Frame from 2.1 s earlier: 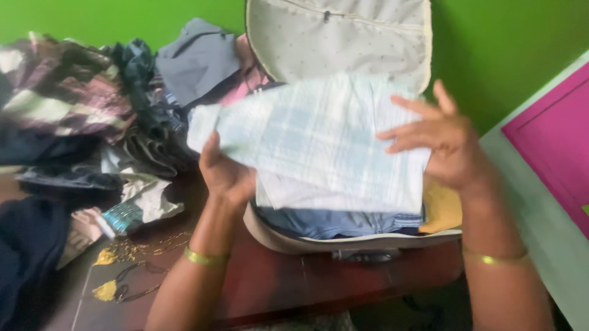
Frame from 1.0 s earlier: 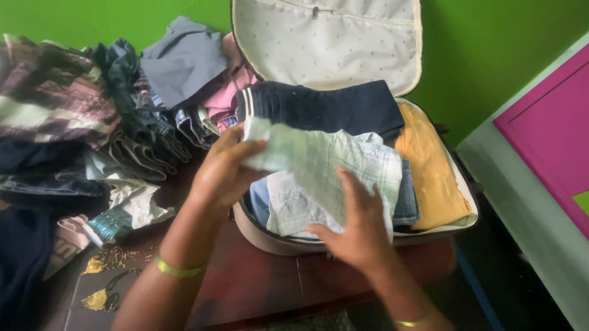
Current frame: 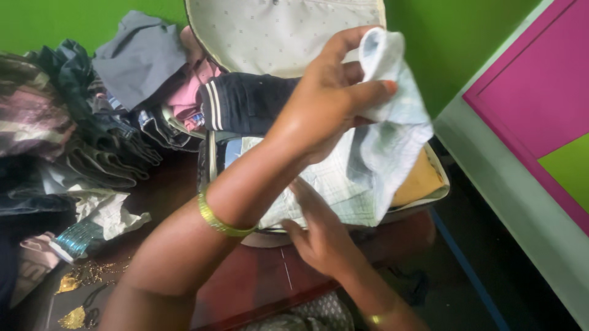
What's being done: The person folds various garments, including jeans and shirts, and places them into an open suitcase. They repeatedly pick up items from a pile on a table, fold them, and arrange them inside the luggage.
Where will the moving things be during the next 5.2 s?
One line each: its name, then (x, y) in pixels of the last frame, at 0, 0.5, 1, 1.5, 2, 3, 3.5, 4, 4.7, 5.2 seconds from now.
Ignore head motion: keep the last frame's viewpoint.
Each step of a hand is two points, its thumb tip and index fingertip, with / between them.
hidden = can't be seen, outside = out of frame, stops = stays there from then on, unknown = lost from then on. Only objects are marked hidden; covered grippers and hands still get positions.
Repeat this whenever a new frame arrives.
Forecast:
white and light blue plaid shirt: (364, 161) (363, 152) (316, 178) (315, 177) (314, 169) (324, 174) (321, 173) (331, 162) (496, 64) (390, 135)
left hand: (388, 88)/(378, 34) (377, 89)/(361, 36) (258, 181)/(248, 158) (254, 185)/(246, 151) (300, 199)/(297, 159) (300, 197)/(297, 159) (300, 197)/(296, 159) (324, 226)/(300, 157) (370, 42)/(370, 35) (352, 93)/(355, 89)
right hand: (287, 222)/(296, 182) (327, 188)/(360, 150) (336, 186)/(339, 164) (335, 192)/(339, 168) (308, 194)/(316, 154) (379, 147)/(378, 138) (384, 147)/(374, 138) (379, 141)/(378, 99) (562, 67)/outside (412, 182)/(429, 165)

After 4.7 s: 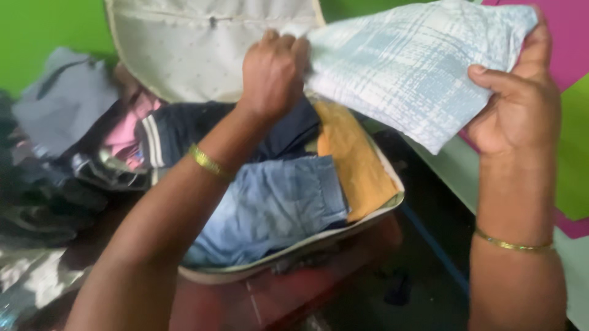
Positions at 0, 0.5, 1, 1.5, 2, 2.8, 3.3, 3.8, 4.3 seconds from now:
white and light blue plaid shirt: (419, 69) (351, 138) (355, 140) (349, 145) (351, 139) (349, 151) (352, 143) (349, 140) (348, 136)
left hand: (302, 60)/(300, 54) (305, 107)/(309, 102) (320, 109)/(330, 86) (345, 127)/(336, 95) (342, 146)/(338, 99) (341, 144)/(339, 97) (346, 129)/(337, 95) (328, 163)/(326, 101) (327, 164)/(329, 101)
right hand: (474, 68)/outside (378, 186)/(392, 167) (398, 168)/(425, 145) (339, 189)/(374, 141) (338, 192)/(370, 154) (341, 145)/(360, 119) (340, 164)/(374, 131) (342, 184)/(378, 150) (339, 182)/(366, 147)

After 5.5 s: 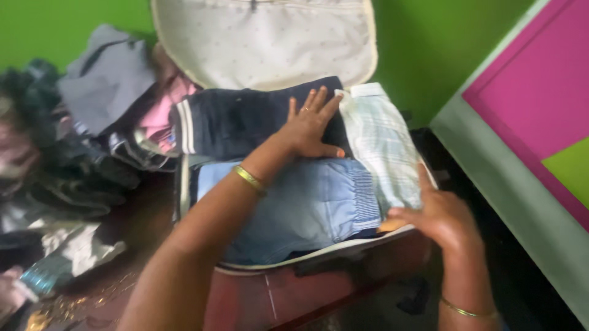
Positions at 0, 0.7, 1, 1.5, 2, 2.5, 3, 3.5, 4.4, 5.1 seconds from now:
white and light blue plaid shirt: (382, 147) (366, 154) (366, 154) (366, 154) (366, 154) (366, 154) (366, 154) (366, 154) (366, 154) hidden
pink, black and white patterned shirt: (14, 138) (14, 138) (14, 138) (14, 138) (14, 138) (14, 138) outside outside (82, 229) (374, 144)
left hand: (340, 156)/(339, 93) (253, 128)/(209, 100) (250, 132)/(207, 104) (247, 139)/(216, 106) (234, 161)/(208, 124) outside outside outside outside/(43, 175) (336, 98)/(349, 91)
right hand: (396, 212)/(427, 164) (299, 125)/(315, 88) (299, 129)/(315, 92) (273, 134)/(283, 97) (234, 159)/(241, 124) (135, 149)/(137, 94) (16, 206)/outside outside (164, 216)/(117, 230) (434, 213)/(400, 198)

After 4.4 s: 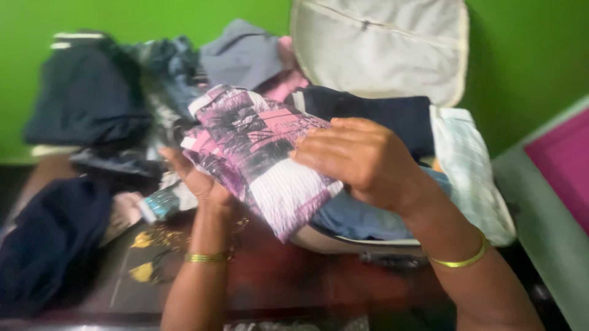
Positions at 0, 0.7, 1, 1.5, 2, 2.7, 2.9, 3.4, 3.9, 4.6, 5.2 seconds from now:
pink, black and white patterned shirt: (262, 152) (483, 148) (533, 147) (489, 163) (496, 173) (481, 173) (483, 172) (475, 172) (481, 175) (484, 169) (485, 167)
left hand: (161, 150)/(206, 113) (447, 107)/(457, 105) (501, 106)/(509, 105) (462, 123)/(455, 100) (511, 145)/(528, 105) (496, 157)/(476, 122) (497, 157)/(472, 124) (495, 159)/(467, 125) (491, 145)/(491, 108) (433, 152)/(480, 133) (441, 161)/(472, 128)
right hand: (332, 155)/(300, 155) (532, 216)/(502, 196) (566, 208)/(542, 195) (514, 221)/(494, 202) (527, 224)/(540, 198) (456, 207)/(503, 184) (459, 207)/(504, 184) (460, 210)/(503, 181) (485, 215)/(510, 189) (468, 233)/(497, 192) (466, 231)/(493, 194)

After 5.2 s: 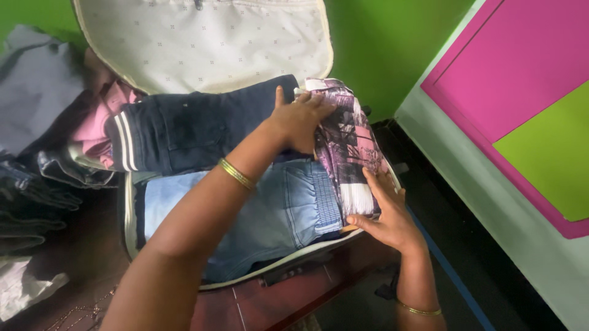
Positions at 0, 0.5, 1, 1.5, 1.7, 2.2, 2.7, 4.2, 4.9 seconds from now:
pink, black and white patterned shirt: (348, 149) (353, 155) (354, 158) (355, 156) (353, 159) (362, 165) (351, 167) (361, 155) (362, 159)
left hand: (308, 152)/(331, 105) (366, 138)/(354, 92) (365, 140)/(349, 95) (364, 140)/(349, 94) (364, 139)/(348, 93) (362, 142)/(336, 90) (350, 138)/(333, 99) (223, 127)/(188, 94) (208, 137)/(154, 107)
right hand: (349, 220)/(368, 170) (349, 220)/(368, 170) (351, 230)/(367, 170) (350, 219)/(368, 164) (347, 217)/(367, 166) (361, 122)/(368, 100) (349, 116)/(348, 106) (313, 116)/(332, 92) (313, 118)/(331, 93)

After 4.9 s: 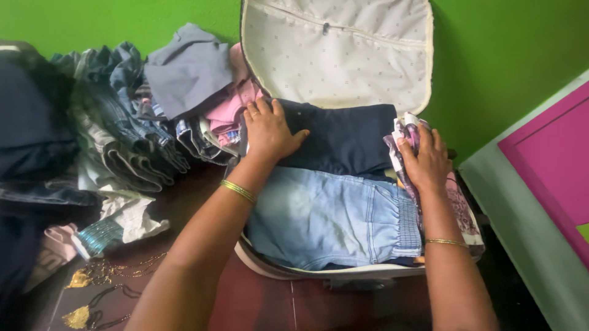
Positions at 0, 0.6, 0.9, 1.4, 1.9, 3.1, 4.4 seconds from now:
pink, black and white patterned shirt: (446, 188) (433, 183) stops
navy pants with white-striped waistband: (32, 115) (32, 115) (32, 115) (32, 115) (32, 115) (32, 115) (80, 122)
left hand: (307, 134)/(271, 98) (306, 136)/(271, 99) (305, 136)/(269, 101) (300, 148)/(280, 112) (213, 152)/(186, 125) (21, 179)/(11, 152) (66, 169)/(65, 173)
right hand: (399, 142)/(421, 124) (351, 136)/(369, 110) (349, 140)/(366, 112) (310, 133)/(327, 115) (218, 133)/(230, 94) (208, 183)/(204, 145) (85, 155)/(69, 169)

